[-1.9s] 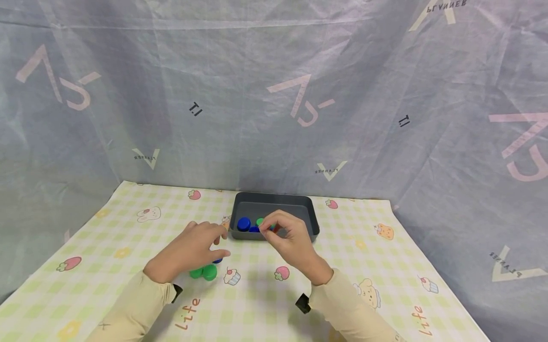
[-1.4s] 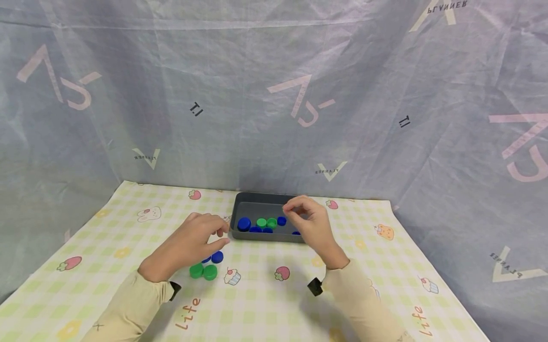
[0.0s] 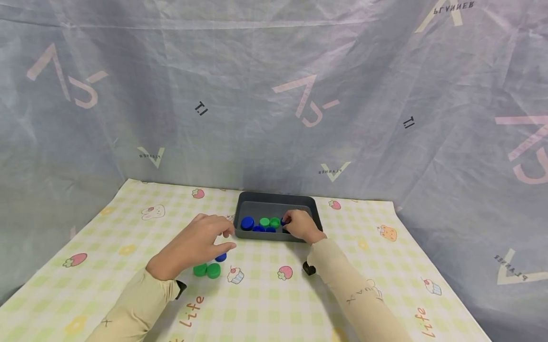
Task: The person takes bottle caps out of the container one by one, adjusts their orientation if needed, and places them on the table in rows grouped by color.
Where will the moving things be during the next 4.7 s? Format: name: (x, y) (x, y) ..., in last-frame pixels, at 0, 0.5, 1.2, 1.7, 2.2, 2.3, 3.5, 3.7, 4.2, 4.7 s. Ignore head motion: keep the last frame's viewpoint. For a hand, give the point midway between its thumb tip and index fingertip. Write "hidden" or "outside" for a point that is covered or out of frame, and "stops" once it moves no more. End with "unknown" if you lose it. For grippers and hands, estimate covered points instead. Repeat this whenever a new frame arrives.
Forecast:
blue bottle cap: (283, 222) (285, 223) (305, 208) (293, 206) (272, 220) (267, 223) (241, 239) (239, 247) (237, 257) (236, 256)
left hand: (234, 244) (234, 245) (236, 244) (239, 239) (254, 230) (255, 231) (246, 244) (242, 253) (240, 261) (239, 261)
right hand: (284, 226) (286, 225) (305, 208) (294, 205) (274, 219) (270, 224) (268, 227) (267, 229) (267, 230) (273, 224)

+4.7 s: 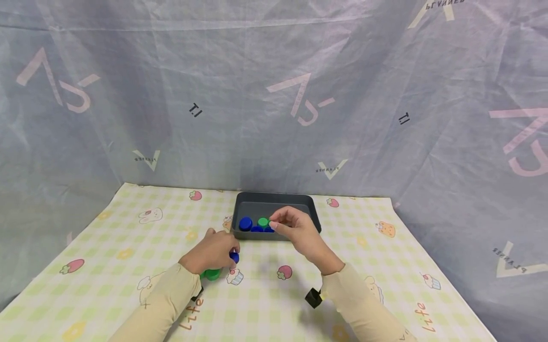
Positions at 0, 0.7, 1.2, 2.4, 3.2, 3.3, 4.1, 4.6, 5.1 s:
blue bottle cap: (297, 232) (297, 232) (297, 232) (297, 232) (299, 230) (299, 230) (310, 206) (307, 201) (287, 215)
left hand: (238, 262) (237, 244) (232, 227) (237, 231) (238, 233) (238, 233) (241, 236) (242, 238) (249, 244)
right hand: (271, 224) (284, 216) (292, 217) (292, 238) (299, 238) (301, 238) (309, 210) (305, 201) (286, 217)

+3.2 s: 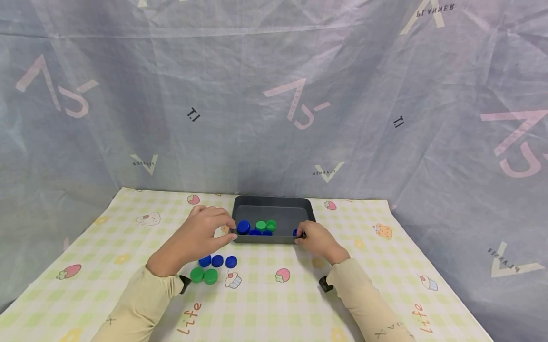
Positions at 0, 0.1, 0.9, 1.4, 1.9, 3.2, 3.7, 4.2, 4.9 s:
blue bottle cap: (296, 233) (296, 233) (307, 208) (304, 203) (284, 217) (253, 251) (250, 257) (249, 261) (246, 262)
left hand: (236, 235) (236, 236) (238, 239) (240, 241) (246, 247) (256, 255) (251, 259) (249, 265) (248, 251)
right hand: (297, 241) (298, 241) (306, 212) (301, 204) (283, 219) (265, 243) (269, 239) stops

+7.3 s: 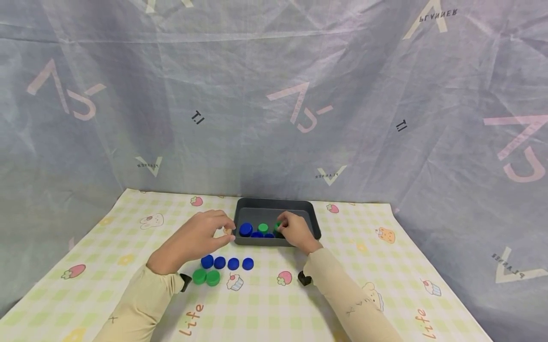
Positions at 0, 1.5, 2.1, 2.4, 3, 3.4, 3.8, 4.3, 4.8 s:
green bottle cap: (278, 226) (273, 223) (253, 243) (247, 245) (230, 273) (229, 280) stops
left hand: (234, 236) (245, 237) (256, 247) (249, 250) (230, 276) (227, 284) (229, 285) (229, 283) (232, 262)
right hand: (279, 225) (274, 222) (258, 243) (256, 241) (263, 234) (264, 233) (264, 232) (264, 234) (263, 237)

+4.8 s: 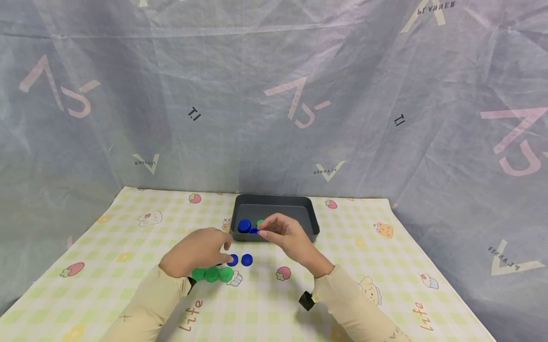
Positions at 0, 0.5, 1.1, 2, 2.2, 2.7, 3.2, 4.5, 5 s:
blue bottle cap: (268, 232) (268, 232) (268, 232) (269, 232) (270, 232) (278, 229) (282, 220) (262, 246) (260, 262)
left hand: (230, 259) (231, 246) (233, 240) (234, 243) (234, 243) (235, 243) (241, 243) (267, 248) (265, 264)
right hand: (261, 233) (261, 221) (271, 228) (268, 240) (270, 240) (279, 237) (282, 225) (277, 214) (272, 220)

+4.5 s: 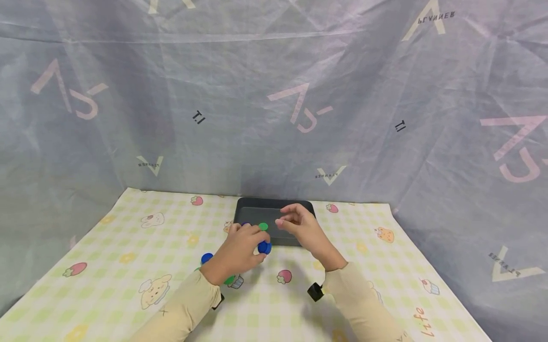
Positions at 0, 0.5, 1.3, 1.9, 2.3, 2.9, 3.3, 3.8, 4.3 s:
blue bottle cap: (265, 248) (261, 265) stops
left hand: (269, 250) (266, 267) (263, 269) (248, 241) (244, 219) (265, 221) (263, 228) stops
right hand: (280, 217) (274, 223) (271, 230) (272, 232) (273, 237) stops

